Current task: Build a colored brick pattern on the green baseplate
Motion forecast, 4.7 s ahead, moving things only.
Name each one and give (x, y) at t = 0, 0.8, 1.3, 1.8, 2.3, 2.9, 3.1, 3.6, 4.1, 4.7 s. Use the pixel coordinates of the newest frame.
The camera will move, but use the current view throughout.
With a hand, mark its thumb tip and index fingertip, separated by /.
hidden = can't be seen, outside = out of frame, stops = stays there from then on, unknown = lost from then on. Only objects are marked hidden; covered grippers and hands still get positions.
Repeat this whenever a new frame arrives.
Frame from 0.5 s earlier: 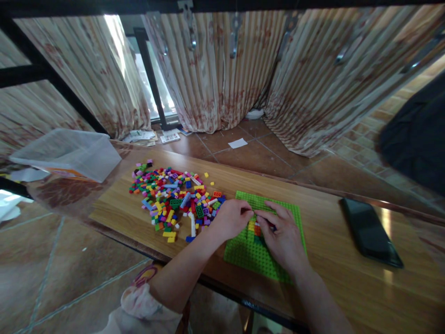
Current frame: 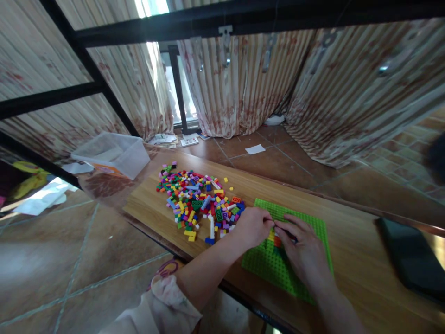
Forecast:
long light blue brick: (206, 202) (206, 202) (233, 211) (272, 223) (288, 232) stops
left hand: (273, 223)/(274, 226) (209, 178)/(211, 181) (209, 201)/(209, 201) (267, 224)/(273, 225) (281, 235)/(292, 226) (267, 218)/(272, 212) (272, 220)/(278, 218) (279, 223)/(281, 225) (278, 223)/(280, 226) (272, 213)/(277, 222)
right hand: (278, 228)/(274, 225) (327, 223)/(319, 219) (312, 222)/(306, 218) (285, 230)/(278, 222) (297, 238)/(288, 234) (300, 235)/(293, 236) (298, 234)/(291, 235) (304, 229)/(297, 230) (298, 227)/(292, 231) (312, 225)/(304, 229)

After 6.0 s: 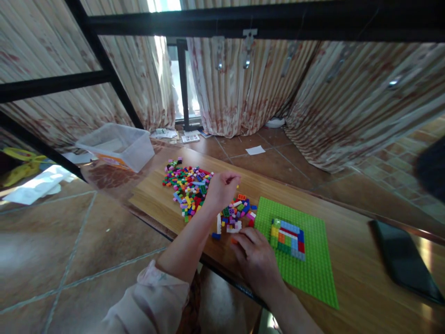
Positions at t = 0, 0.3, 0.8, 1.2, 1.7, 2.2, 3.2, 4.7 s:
small orange brick: (234, 240) (251, 230) (310, 227) (305, 230) (301, 228) (301, 229) hidden hidden
long white brick: hidden (239, 229) (239, 229) (239, 229) (239, 229) (239, 229) (239, 229) (289, 218)
left hand: (237, 179)/(242, 180) (243, 185)/(249, 186) (269, 211)/(276, 215) (275, 218)/(280, 220) (274, 220)/(280, 222) (274, 221)/(280, 224) (247, 182)/(251, 183) (288, 218)/(291, 219)
right hand: (235, 242)/(230, 240) (251, 233)/(245, 229) (312, 228)/(309, 221) (307, 230)/(302, 228) (302, 227)/(297, 226) (300, 228)/(296, 228) (302, 222)/(294, 221) (298, 227)/(292, 222)

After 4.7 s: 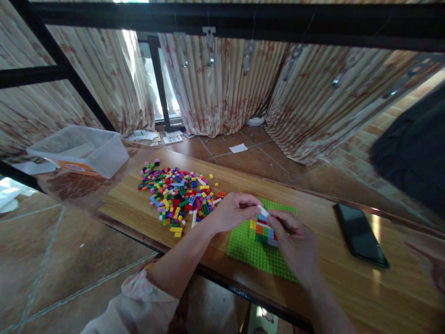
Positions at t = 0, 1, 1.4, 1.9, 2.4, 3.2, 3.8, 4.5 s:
long white brick: (263, 211) (265, 221) stops
left hand: (261, 211)/(265, 212) (252, 212)/(258, 213) (260, 216)/(260, 214) (260, 216)/(259, 214) (258, 216)/(259, 214) (232, 180)/(236, 179) (210, 171)/(215, 170) (227, 212)/(223, 210)
right hand: (270, 218)/(266, 214) (276, 224)/(270, 226) (272, 223)/(266, 226) (277, 216)/(277, 215) (272, 218)/(270, 217) (274, 213)/(267, 215) (214, 240)/(209, 230) (239, 220)/(234, 215)

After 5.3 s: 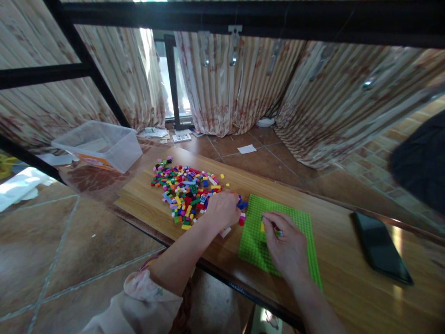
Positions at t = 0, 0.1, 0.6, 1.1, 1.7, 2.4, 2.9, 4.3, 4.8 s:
dark blue brick: (241, 204) (241, 204) (240, 208) (260, 202) (309, 221) (290, 234) (291, 236) (290, 235) hidden
left hand: (234, 206)/(235, 206) (232, 205)/(233, 206) (233, 211)/(239, 211) (256, 207)/(260, 206) (285, 219)/(286, 219) (268, 218)/(269, 214) (267, 219)/(269, 216) (257, 207)/(262, 205) (231, 177)/(235, 178)
right hand: (267, 219)/(261, 216) (267, 220)/(261, 217) (268, 222)/(262, 219) (307, 217)/(302, 213) (306, 223)/(303, 217) (287, 229)/(289, 229) (294, 225)/(290, 229) (310, 217)/(305, 231) (266, 233)/(261, 236)

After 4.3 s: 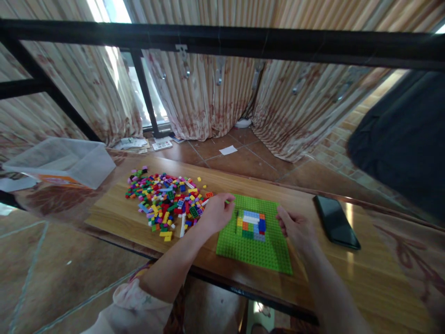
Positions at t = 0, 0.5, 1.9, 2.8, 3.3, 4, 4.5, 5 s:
white brick: (203, 231) (203, 231) (234, 211) (233, 220) (233, 219) (239, 220) (241, 216) (252, 214)
left hand: (231, 204)/(236, 201) (203, 180)/(208, 180) (235, 206)/(232, 216) (239, 212)/(237, 216) (236, 209)/(234, 214) (244, 216)/(237, 223) (234, 211)/(229, 217) (215, 217)/(217, 219)
right hand: (275, 206)/(275, 220) (236, 227)/(234, 230) (231, 215)/(241, 199) (234, 214)/(239, 208) (237, 215)/(240, 209) (240, 212)/(240, 211) (243, 211)/(243, 210) (253, 209)/(254, 206)

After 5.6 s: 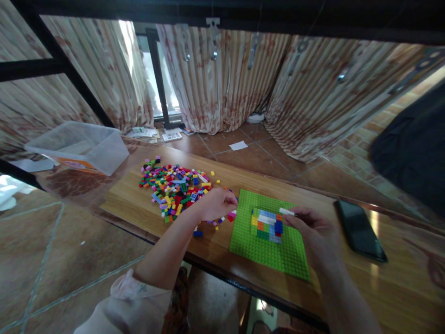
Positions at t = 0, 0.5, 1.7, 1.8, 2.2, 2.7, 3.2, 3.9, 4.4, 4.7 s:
white brick: (286, 212) (266, 219) (254, 223) stops
left hand: (234, 209)/(237, 214) (249, 218)/(252, 222) (250, 218)/(252, 226) (250, 218)/(251, 227) (251, 220)/(253, 225) (251, 222)/(253, 225) (250, 221)/(252, 226) (255, 223)/(253, 226) (255, 222)/(253, 224) (253, 215)/(249, 220)
right hand: (285, 214)/(290, 211) (266, 220)/(267, 219) (257, 221)/(253, 219) (257, 220)/(253, 219) (258, 220)/(254, 219) (257, 221)/(253, 220) (257, 222)/(251, 223) (280, 215)/(273, 211) (276, 216)/(269, 213) (275, 216)/(269, 213)

